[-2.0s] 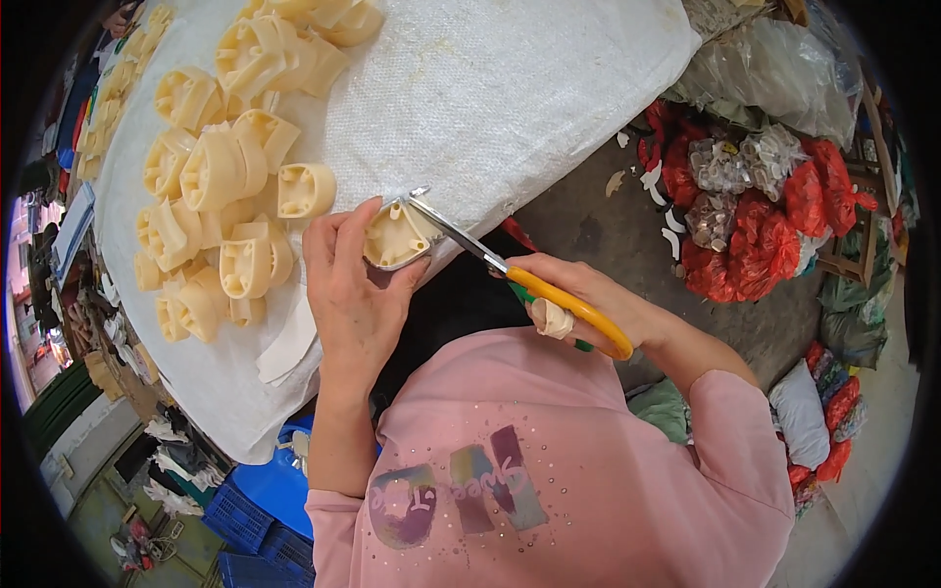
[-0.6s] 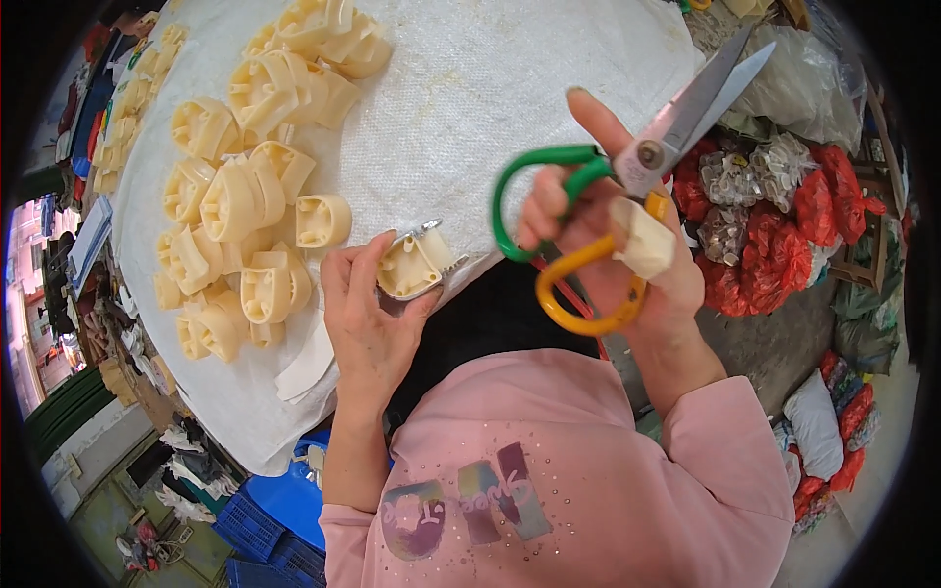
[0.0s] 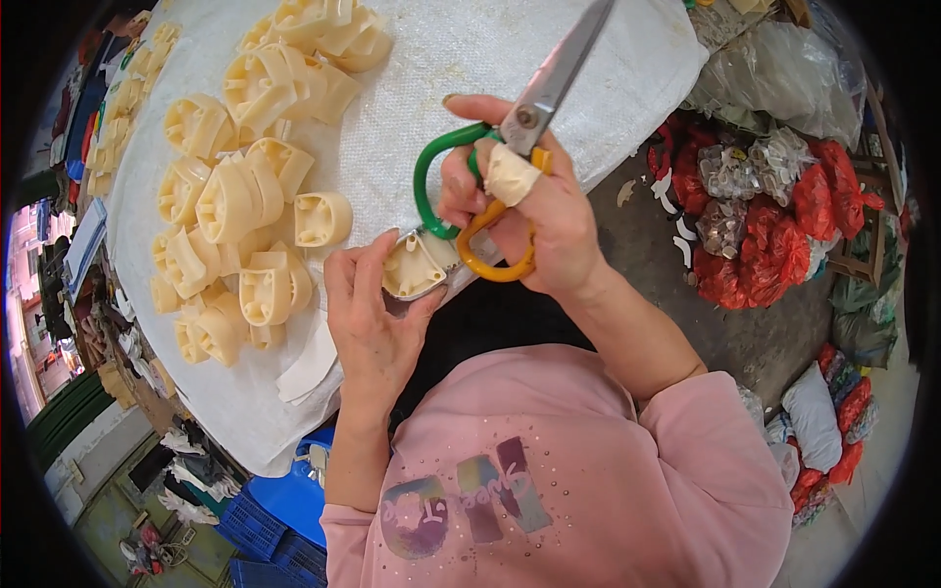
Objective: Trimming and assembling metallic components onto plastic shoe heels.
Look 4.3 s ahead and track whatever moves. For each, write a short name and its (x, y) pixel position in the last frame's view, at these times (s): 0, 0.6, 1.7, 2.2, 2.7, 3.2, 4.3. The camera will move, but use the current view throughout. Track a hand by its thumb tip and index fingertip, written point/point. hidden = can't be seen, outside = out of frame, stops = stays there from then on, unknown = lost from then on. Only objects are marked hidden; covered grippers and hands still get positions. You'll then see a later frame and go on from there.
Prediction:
scissors with green and yellow handles: (515, 144) (506, 158) (552, 129) (542, 128) (601, 191) (573, 179) (619, 212)
cream plastic heel with silver trim: (416, 265) (409, 264) (399, 265) (398, 267) (410, 253) hidden (389, 313)
right hand: (491, 153)/(447, 99) (462, 175)/(428, 123) (553, 102)/(511, 66) (546, 108)/(513, 71) (633, 196)/(575, 86) (629, 179)/(540, 66) (653, 191)/(595, 104)

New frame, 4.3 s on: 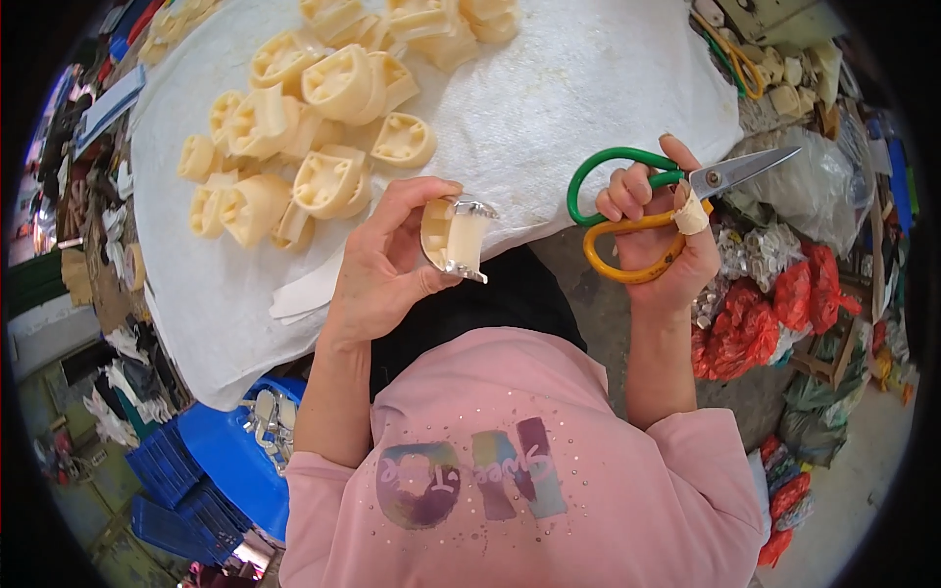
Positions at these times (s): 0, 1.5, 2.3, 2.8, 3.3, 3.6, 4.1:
scissors with green and yellow handles: (681, 191) (643, 57) (643, 70) (654, 85) stops
left hand: (472, 280)/(450, 187) (301, 438)/(273, 455) (280, 323)/(230, 322) (249, 313)/(217, 304) (271, 324)/(245, 307) (272, 324)/(250, 306) (278, 321)/(255, 301)
right hand: (693, 198)/(666, 133) (646, 69)/(645, 40) (657, 85)/(649, 51) (602, 117)/(603, 87) (603, 140)/(603, 112) (597, 145)/(600, 116) (590, 148)/(590, 118)

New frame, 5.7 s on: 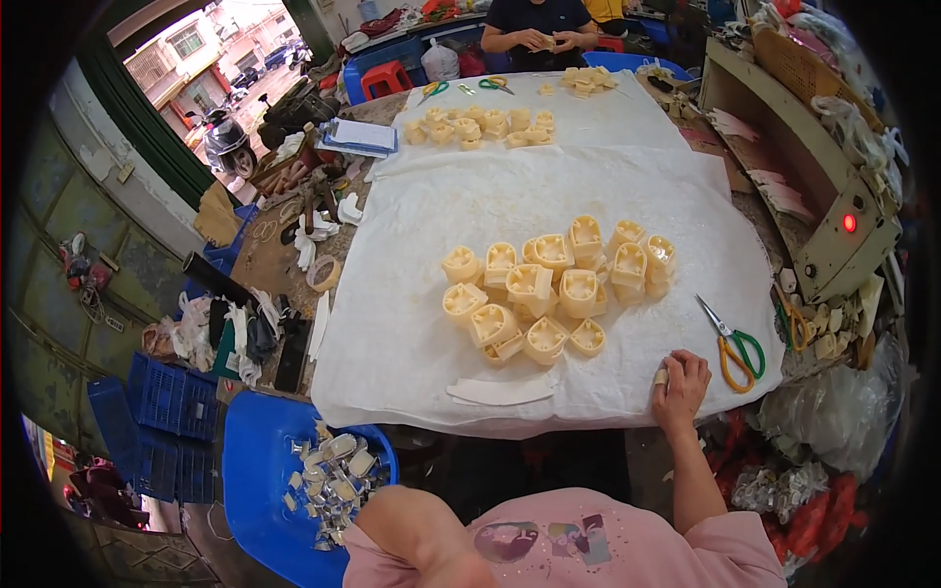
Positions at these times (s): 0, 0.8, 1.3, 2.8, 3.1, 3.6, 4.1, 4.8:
curved silver strip with white backing: (501, 391) (501, 391) (501, 391) (501, 391) (501, 391) (501, 391) (485, 389) (562, 336)
left hand: outside outside outside (470, 565)/(465, 562) (497, 453)/(502, 444) (512, 465)/(516, 452) (497, 445)/(499, 432) (509, 431)/(514, 408)
right hand: (665, 377)/(668, 363) (674, 366)/(674, 354) (673, 371)/(674, 358) (666, 380)/(669, 365) (616, 390)/(616, 373) (519, 403)/(518, 398) (518, 408)/(518, 402) (585, 369)/(582, 359)

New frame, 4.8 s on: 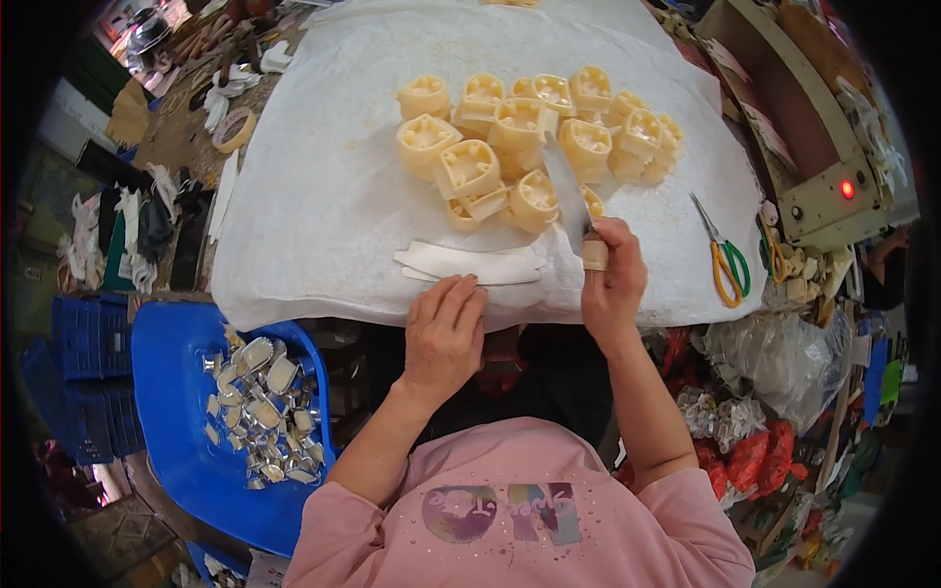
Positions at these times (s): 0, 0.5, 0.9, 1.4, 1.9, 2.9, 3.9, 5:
cream plastic heel: (590, 203) (590, 203) (574, 202) (631, 236) (643, 269) (536, 343) (533, 334) (523, 361)
curved silver strip with white backing: (568, 194) (474, 298) (482, 299) (492, 307) (490, 311) (475, 325) (503, 333) (510, 366)
left hand: (472, 323)/(483, 292) (459, 298)/(489, 275) (453, 303)/(473, 268) (455, 304)/(489, 279) (456, 308)/(491, 286) (471, 329)/(507, 298) (477, 333)/(492, 328) (500, 351)/(530, 335)
right hand: (585, 245)/(589, 229) (545, 305)/(549, 284) (577, 230)/(564, 190) (635, 254)/(640, 217) (639, 282)/(667, 246) (540, 346)/(553, 327) (543, 358)/(531, 344) (533, 381)/(523, 364)

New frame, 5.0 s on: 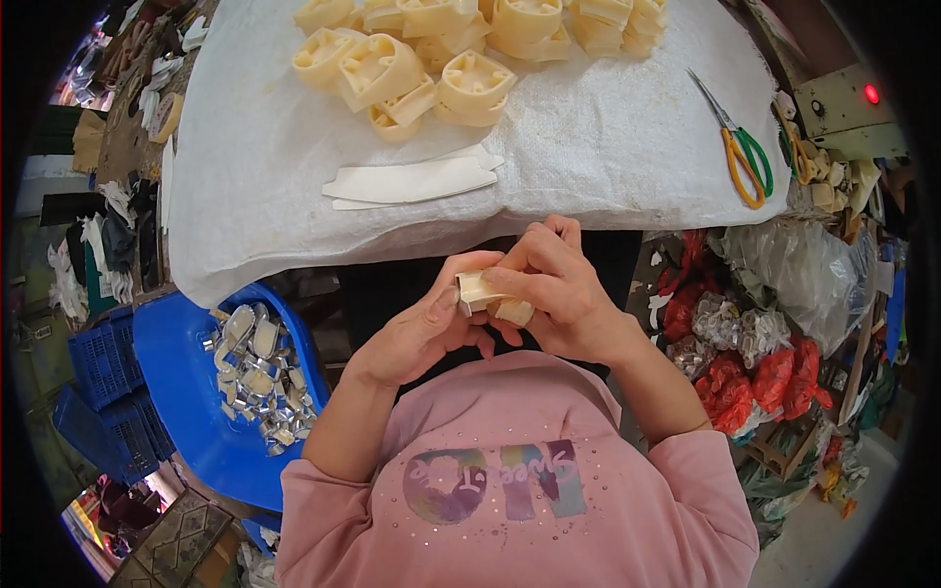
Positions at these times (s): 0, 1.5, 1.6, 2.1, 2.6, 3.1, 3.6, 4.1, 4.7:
cream plastic heel: (482, 290) (478, 291) (478, 291) (491, 292) (495, 307) (485, 297) (449, 265) (502, 299) (505, 291)
curved silver strip with white backing: (465, 298) (470, 279) (470, 280) (473, 285) (476, 293) (469, 289) (469, 230) (514, 269) (511, 270)
left hand: (449, 280)/(498, 252) (448, 287)/(457, 285) (450, 288)/(459, 286) (466, 296)/(463, 285) (481, 291)/(470, 292) (490, 314)/(472, 304) (452, 291)/(437, 288) (489, 328)/(493, 324) (498, 322)/(503, 313)
right hand: (508, 309)/(485, 293) (510, 306)/(493, 288) (511, 308)/(494, 289) (514, 301)/(500, 285) (521, 309)/(497, 294) (510, 308)/(484, 297) (499, 323)/(497, 252) (563, 273)/(545, 254) (546, 284)/(516, 269)

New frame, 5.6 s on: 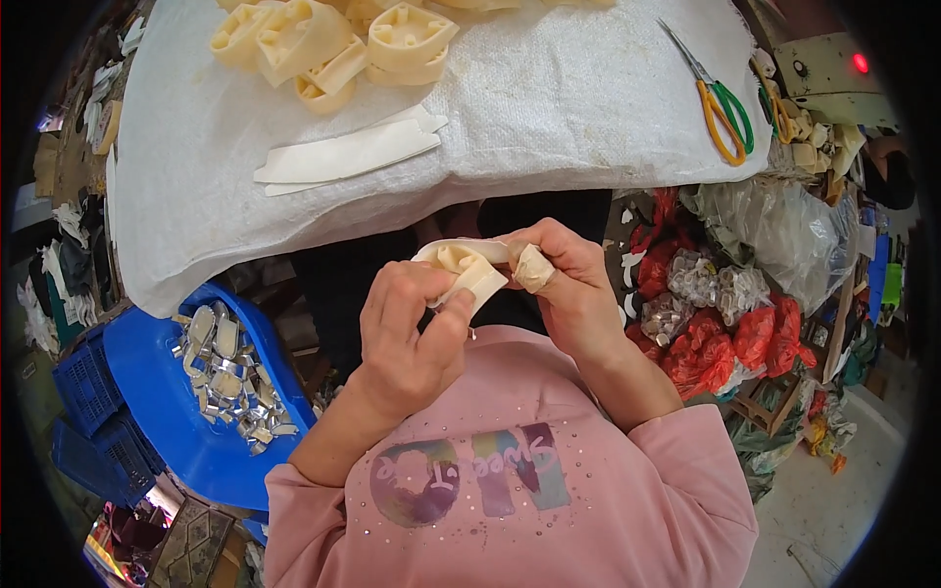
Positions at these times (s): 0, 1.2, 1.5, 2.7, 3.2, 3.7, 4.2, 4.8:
cream plastic heel: (465, 273) (469, 279) (468, 260) (477, 275) (486, 273) (459, 248) (463, 262) (436, 285)
curved silver strip with white backing: (473, 247) (486, 303) (482, 275) (448, 265) (453, 263) (488, 256) (428, 269) (403, 289)
left hand: (462, 306)/(464, 295) (461, 298)/(465, 300) (456, 281)/(453, 281) (474, 277)/(461, 258) (481, 273)/(469, 256) (469, 275)/(458, 260) (408, 281)/(428, 176) (397, 235)/(442, 199)
right hand: (518, 249)/(495, 256) (482, 293)/(446, 220) (469, 248)/(444, 200) (481, 248)/(493, 245) (491, 239)/(497, 233) (512, 219)/(501, 174) (472, 292)/(481, 181) (447, 314)/(453, 204)

